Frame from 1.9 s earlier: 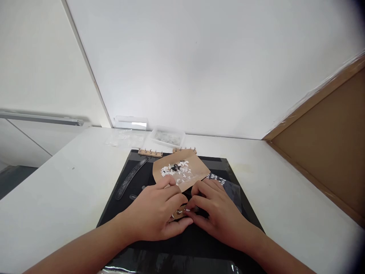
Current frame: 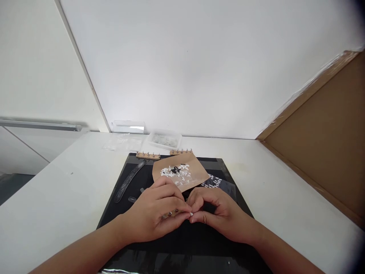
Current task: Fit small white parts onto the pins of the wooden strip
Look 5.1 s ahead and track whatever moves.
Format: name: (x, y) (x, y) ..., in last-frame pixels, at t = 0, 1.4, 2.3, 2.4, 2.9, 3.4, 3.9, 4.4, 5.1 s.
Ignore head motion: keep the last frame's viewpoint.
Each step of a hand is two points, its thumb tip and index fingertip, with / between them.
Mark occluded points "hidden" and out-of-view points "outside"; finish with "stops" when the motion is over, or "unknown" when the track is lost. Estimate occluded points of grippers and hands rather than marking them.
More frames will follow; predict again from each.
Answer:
small white adhesive tab: (191, 214) (192, 205) (189, 210) (189, 210) (190, 211) (191, 208) (191, 204) (190, 205) (190, 195)
left hand: (187, 214)/(191, 212) (182, 201)/(187, 199) (182, 204)/(188, 203) (181, 203)/(188, 202) (182, 204)/(187, 204) (181, 206)/(188, 202) (184, 207)/(190, 205) (176, 192)/(180, 190) (166, 173)/(171, 172)
right hand: (189, 218)/(194, 219) (190, 206)/(191, 213) (187, 214)/(194, 220) (187, 214)/(194, 220) (189, 216)/(195, 225) (190, 212)/(194, 222) (190, 207)/(191, 216) (191, 207)/(182, 203) (192, 197)/(185, 194)

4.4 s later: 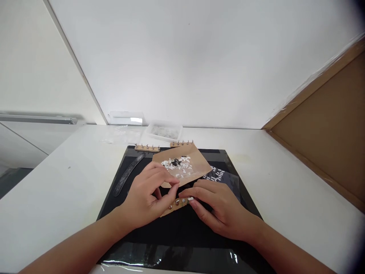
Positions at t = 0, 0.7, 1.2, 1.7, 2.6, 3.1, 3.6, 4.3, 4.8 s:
small white adhesive tab: (190, 199) (191, 188) (193, 175) (200, 169) (190, 191) (185, 203) stops
left hand: (176, 186)/(181, 183) (166, 166)/(171, 165) (168, 172)/(169, 176) (158, 165)/(164, 167) (174, 229)/(169, 197) (176, 233)/(167, 200) (177, 228)/(165, 204) (182, 227)/(172, 202) (177, 214)/(173, 205)
right hand: (192, 201)/(182, 197) (193, 190)/(186, 188) (196, 178)/(187, 177) (201, 172)/(193, 168) (190, 192)/(190, 193) (189, 201)/(185, 201) (190, 200)/(184, 200) (196, 204)/(180, 183) (193, 206)/(180, 186)

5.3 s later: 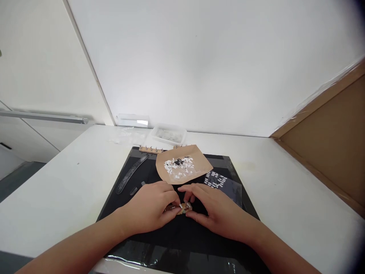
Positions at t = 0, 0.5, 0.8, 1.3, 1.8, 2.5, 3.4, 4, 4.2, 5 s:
clear artificial nail tip: hidden hidden hidden hidden (187, 190) (185, 197) (188, 205) (190, 201) (192, 196) (184, 201)
left hand: (179, 209)/(178, 208) (181, 208)/(181, 205) (180, 209)/(179, 207) (176, 213)/(177, 204) (180, 220)/(175, 202) (184, 199)/(183, 197) (186, 204)/(187, 199) (188, 207)/(189, 203) (188, 202)/(190, 201) (188, 199)/(184, 203)
right hand: (190, 213)/(179, 192) (191, 212)/(183, 201) (191, 213)/(183, 200) (194, 198)/(186, 191) (194, 191)/(187, 189) (192, 199)/(191, 194) (188, 211)/(192, 198) (189, 203)/(187, 196) (190, 195)/(183, 189) (186, 203)/(183, 192)

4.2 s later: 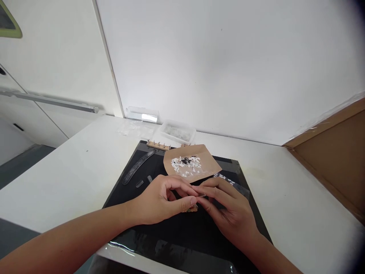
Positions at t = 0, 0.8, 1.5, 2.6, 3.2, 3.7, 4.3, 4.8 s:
clear artificial nail tip: (201, 196) (194, 199) (188, 206) stops
left hand: (198, 201)/(199, 200) (198, 198)/(192, 201) (182, 180)/(176, 188) (184, 187)/(176, 196) (184, 187)/(176, 195) (182, 184)/(175, 191) (181, 184)/(170, 192) (182, 184)/(168, 192)
right hand: (199, 195)/(193, 188) (195, 201)/(193, 190) (187, 214)/(189, 200) (186, 211)/(187, 201) (185, 212)/(188, 203) (186, 219)/(187, 202) (189, 212)/(191, 215) (188, 211)/(193, 217)

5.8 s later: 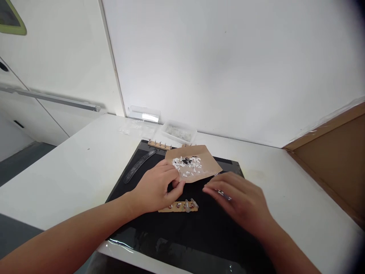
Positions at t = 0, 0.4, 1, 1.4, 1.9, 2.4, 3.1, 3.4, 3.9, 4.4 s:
clear sheet of white adhesive tabs: (229, 187) (229, 187) (232, 193) (232, 193) (229, 190) (244, 185) (217, 203) stops
left hand: (181, 180)/(172, 188) (180, 172)/(175, 183) (181, 176)/(175, 184) (181, 176)/(175, 184) (181, 177)/(174, 184) (182, 178)/(177, 184) (197, 207)/(198, 198) (196, 203)/(198, 195) (198, 206)/(203, 191) (201, 205)/(204, 191)
right hand: (210, 189)/(210, 190) (237, 173)/(235, 178) (231, 183)/(232, 181) (229, 187)/(232, 182) (221, 188)/(230, 183) (240, 173)/(245, 164) (214, 195)/(227, 202) (214, 197)/(225, 201) (213, 200)/(224, 205) (212, 203)/(225, 206)

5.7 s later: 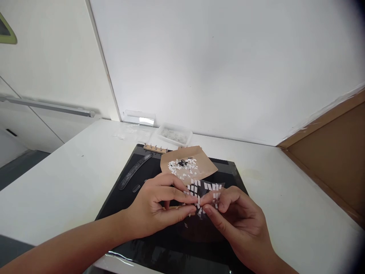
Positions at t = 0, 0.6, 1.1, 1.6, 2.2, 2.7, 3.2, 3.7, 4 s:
clear sheet of white adhesive tabs: (202, 207) (206, 198) (206, 197) (207, 198) (206, 192) (204, 194) (204, 194) (207, 191) (214, 184)
small white tab piece: (198, 201) (189, 199) (188, 197) (188, 196) (184, 188) (180, 184) (172, 171) stops
left hand: (193, 211)/(198, 202) (189, 208)/(192, 197) (188, 204)/(188, 198) (187, 201)/(189, 196) (182, 191)/(181, 190) (180, 187)/(181, 189) (171, 173)/(171, 171) (170, 170)/(170, 168) (172, 173)/(172, 170)
right hand: (207, 206)/(223, 214) (210, 195)/(222, 203) (210, 194)/(222, 204) (209, 195)/(222, 204) (211, 187)/(224, 195) (209, 190)/(221, 197) (209, 188)/(221, 196) (211, 186)/(224, 194) (217, 178)/(224, 179)

